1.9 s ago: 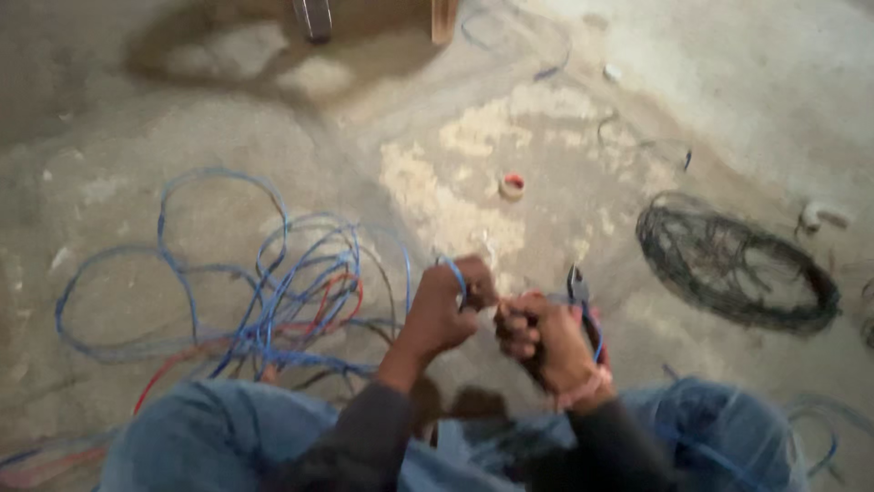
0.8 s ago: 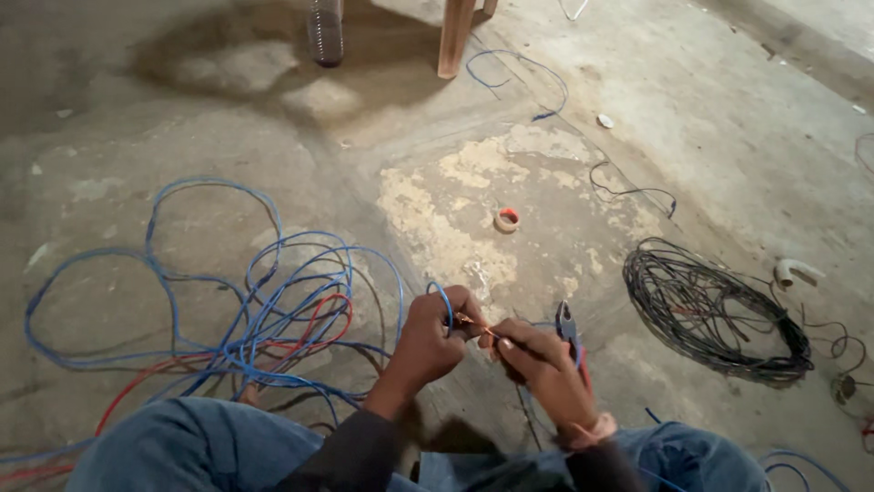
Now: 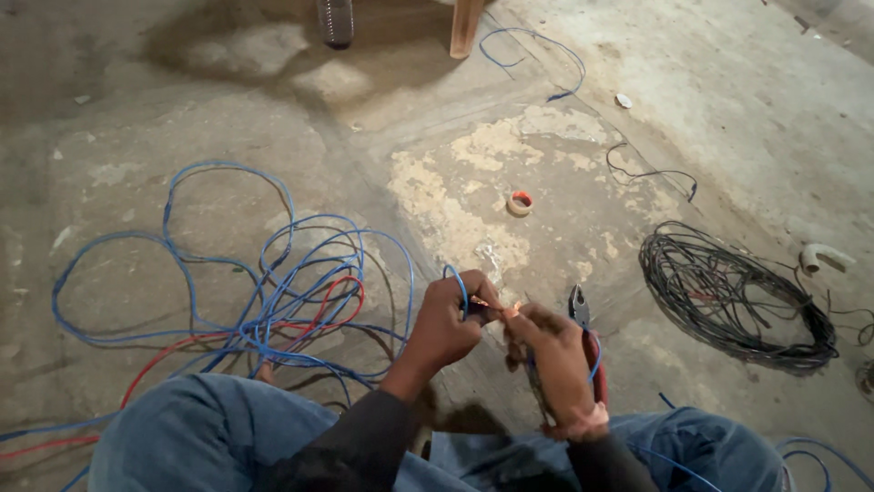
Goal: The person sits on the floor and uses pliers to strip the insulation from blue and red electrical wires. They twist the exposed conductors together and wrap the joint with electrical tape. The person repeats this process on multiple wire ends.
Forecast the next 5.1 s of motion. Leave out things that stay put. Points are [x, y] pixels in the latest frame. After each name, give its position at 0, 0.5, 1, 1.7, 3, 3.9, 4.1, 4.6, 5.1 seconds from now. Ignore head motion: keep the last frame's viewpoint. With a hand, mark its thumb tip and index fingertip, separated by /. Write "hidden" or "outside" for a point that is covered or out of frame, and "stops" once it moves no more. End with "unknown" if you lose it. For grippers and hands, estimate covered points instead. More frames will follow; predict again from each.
blue wire: [597, 353] [589, 332] [543, 406] [588, 354] [549, 400] [523, 343] [534, 320] [532, 389] [528, 381]
left hand: [477, 315]/[489, 308] [480, 309]/[482, 304] [477, 299]/[482, 293] [482, 304]/[489, 299] [497, 304]/[497, 300] [495, 302]/[489, 297] [498, 301]/[491, 296] [499, 308]/[499, 305] [503, 311]/[508, 318]
right hand: [514, 315]/[511, 321] [504, 325]/[503, 316] [507, 327]/[506, 307] [516, 315]/[510, 313] [518, 319]/[515, 302] [534, 303]/[520, 292] [516, 315]/[519, 296] [523, 308]/[510, 330] [532, 310]/[520, 330]

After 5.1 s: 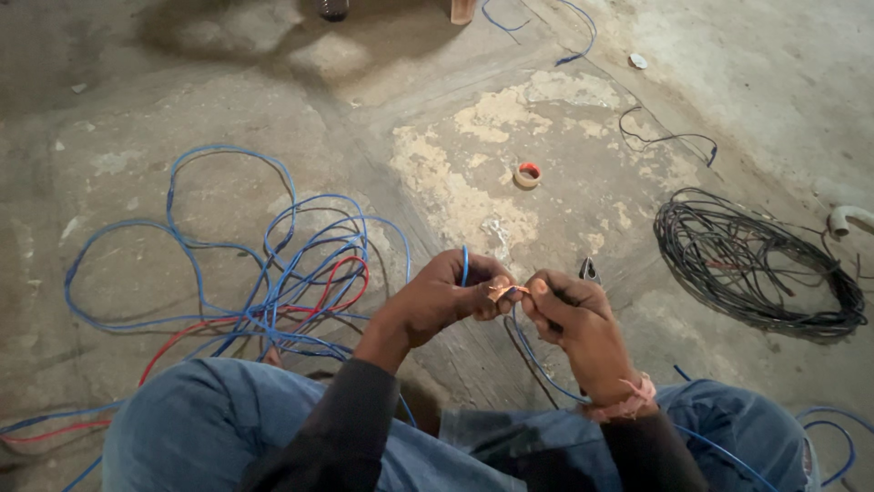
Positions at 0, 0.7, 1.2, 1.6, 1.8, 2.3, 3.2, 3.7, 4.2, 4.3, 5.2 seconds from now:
long tangled blue wire: [466, 262] [495, 258] [472, 261] [468, 255] [462, 255] [458, 253] [477, 262] [467, 259] [473, 265] [473, 268] [442, 266]
blue wire: [533, 355] [537, 356] [566, 382] [597, 304] [594, 305] [630, 274] [586, 295] [625, 292] [586, 301] [583, 303] [623, 271]
left hand: [505, 286]/[511, 293] [515, 312]/[498, 298] [470, 315]/[487, 295] [468, 303]/[487, 285] [475, 294]/[482, 283] [477, 291]/[470, 289] [482, 318]/[477, 307] [468, 311]/[463, 301] [492, 332]/[481, 314] [495, 346]/[487, 318] [475, 309]/[473, 315]
right hand: [535, 284]/[524, 304] [530, 289]/[527, 315] [540, 288]/[498, 306] [518, 293]/[499, 294] [509, 297]/[499, 290] [509, 307]/[498, 296] [495, 321]/[489, 325] [495, 323]/[488, 311] [524, 293]/[473, 316] [522, 294]/[477, 313] [516, 324]/[498, 312]

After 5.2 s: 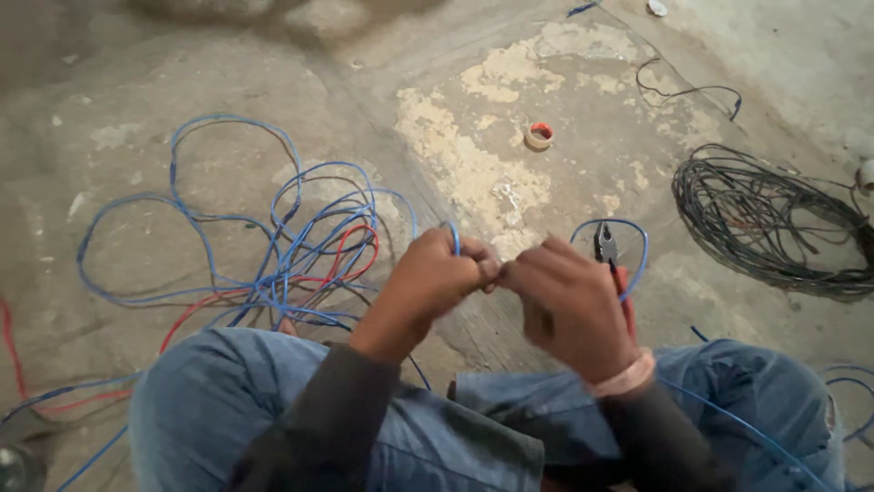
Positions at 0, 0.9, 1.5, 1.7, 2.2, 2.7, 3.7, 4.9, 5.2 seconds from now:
long tangled blue wire: [455, 235] [469, 225] [461, 230] [472, 233] [464, 233] [463, 232] [461, 217] [438, 219] [450, 213]
blue wire: [638, 231] [620, 264] [554, 256] [603, 277] [629, 247] [582, 259] [561, 252] [556, 225] [566, 231]
blue electrical tape roll: [561, 258] [561, 258] [561, 258] [561, 258] [561, 258] [561, 258] [561, 258] [481, 263] [499, 255]
left hand: [488, 276]/[486, 282] [489, 271]/[488, 270] [491, 268]/[491, 273] [498, 288]/[503, 281] [495, 265]/[490, 269] [495, 268]/[489, 271] [470, 255]/[474, 235] [469, 228]/[469, 213] [486, 253]/[482, 213]
right hand: [530, 288]/[512, 276] [513, 289]/[495, 285] [526, 272]/[493, 285] [529, 261]/[509, 315] [513, 287]/[508, 287] [518, 259]/[495, 286] [535, 250]/[549, 229] [500, 284]/[488, 280] [499, 276]/[495, 272]

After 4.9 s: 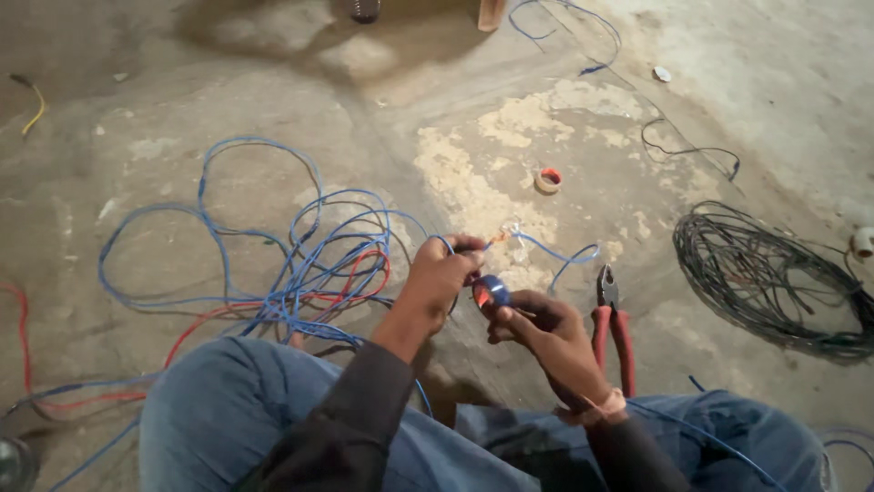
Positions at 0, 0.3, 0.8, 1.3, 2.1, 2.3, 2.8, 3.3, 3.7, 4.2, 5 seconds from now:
long tangled blue wire: [448, 246] [461, 241] [483, 249] [478, 249] [482, 243] [525, 259] [499, 246] [516, 249] [498, 244] [508, 250] [512, 263]
blue wire: [563, 258] [574, 266] [600, 270] [603, 262] [586, 276] [576, 295] [586, 273] [573, 381] [569, 367] [577, 335] [570, 362]
blue electrical tape roll: [490, 292] [509, 286] [512, 295] [531, 288] [532, 293] [550, 264] [535, 296] [549, 308] [536, 303] [537, 311] [575, 293]
left hand: [478, 257]/[478, 242] [495, 283]/[492, 243] [502, 283]/[493, 259] [505, 281]/[495, 269] [484, 288]/[492, 275] [514, 306]/[530, 291] [511, 271]/[503, 263] [522, 295]/[514, 281] [521, 279]/[511, 278] [517, 295]/[509, 291] [529, 298]/[506, 295]
right hand: [506, 314]/[495, 309] [507, 306]/[502, 301] [506, 314]/[515, 303] [540, 302]/[529, 306] [563, 305]/[537, 296] [553, 322]/[557, 272] [547, 290]/[562, 293] [520, 327]/[527, 308] [543, 295]/[550, 296] [512, 338]/[528, 320] [568, 303]/[562, 302]

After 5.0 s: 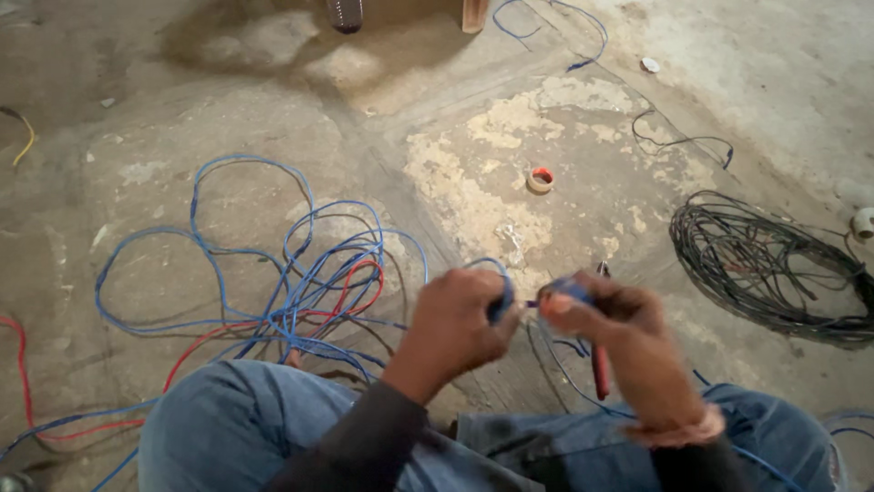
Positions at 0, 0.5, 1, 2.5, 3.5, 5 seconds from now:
long tangled blue wire: [501, 271] [480, 255] [488, 264] [441, 219] [410, 277] [413, 269]
blue wire: [563, 369] [569, 381] [561, 376] [550, 317] [541, 340] [518, 349]
blue electrical tape roll: [564, 299] [532, 324] [549, 299] [631, 297] [513, 269] [488, 271]
left hand: [519, 306]/[496, 303] [510, 303]/[495, 295] [519, 299]/[510, 294] [400, 245]/[406, 237] [527, 274]/[521, 284] [487, 252]/[475, 297]
right hand: [559, 308]/[554, 308] [540, 312]/[551, 293] [564, 314]/[553, 301] [669, 271]/[641, 274] [542, 292]/[540, 295] [520, 311]/[520, 306]

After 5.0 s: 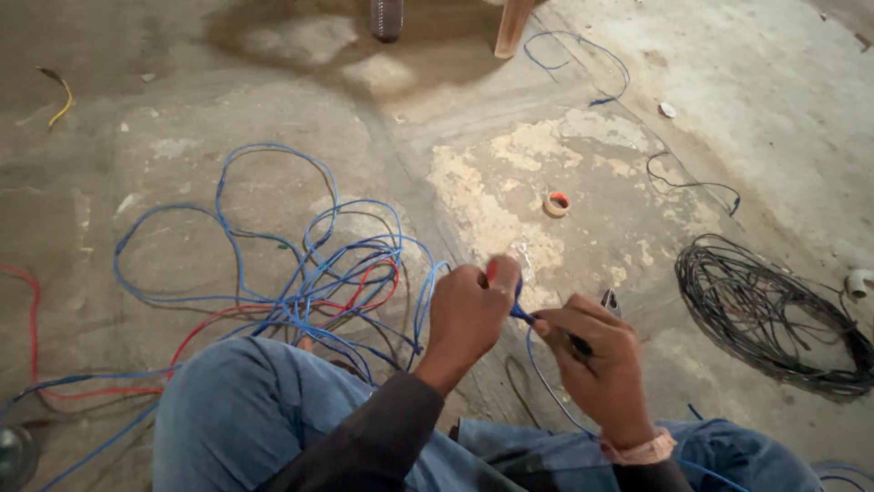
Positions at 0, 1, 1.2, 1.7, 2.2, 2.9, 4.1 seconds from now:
long tangled blue wire: [437, 269] [445, 267] [451, 272] [453, 272] [454, 292] [461, 283] [469, 296]
blue wire: [533, 358] [536, 396] [535, 378] [547, 384] [547, 378] [555, 382] [552, 367]
blue electrical tape roll: [507, 280] [533, 289] [512, 279] [573, 307] [523, 281] [531, 285] [511, 303]
left hand: [509, 261]/[491, 304] [576, 307]/[531, 293] [552, 283]/[509, 289] [557, 285]/[565, 300] [548, 281]/[536, 317] [554, 290]/[526, 313] [538, 291]/[529, 315]
right hand: [538, 321]/[539, 317] [569, 320]/[557, 329] [559, 324]/[558, 333] [585, 315]/[575, 314] [556, 313]/[558, 316] [565, 311]/[565, 334] [557, 302]/[558, 313]

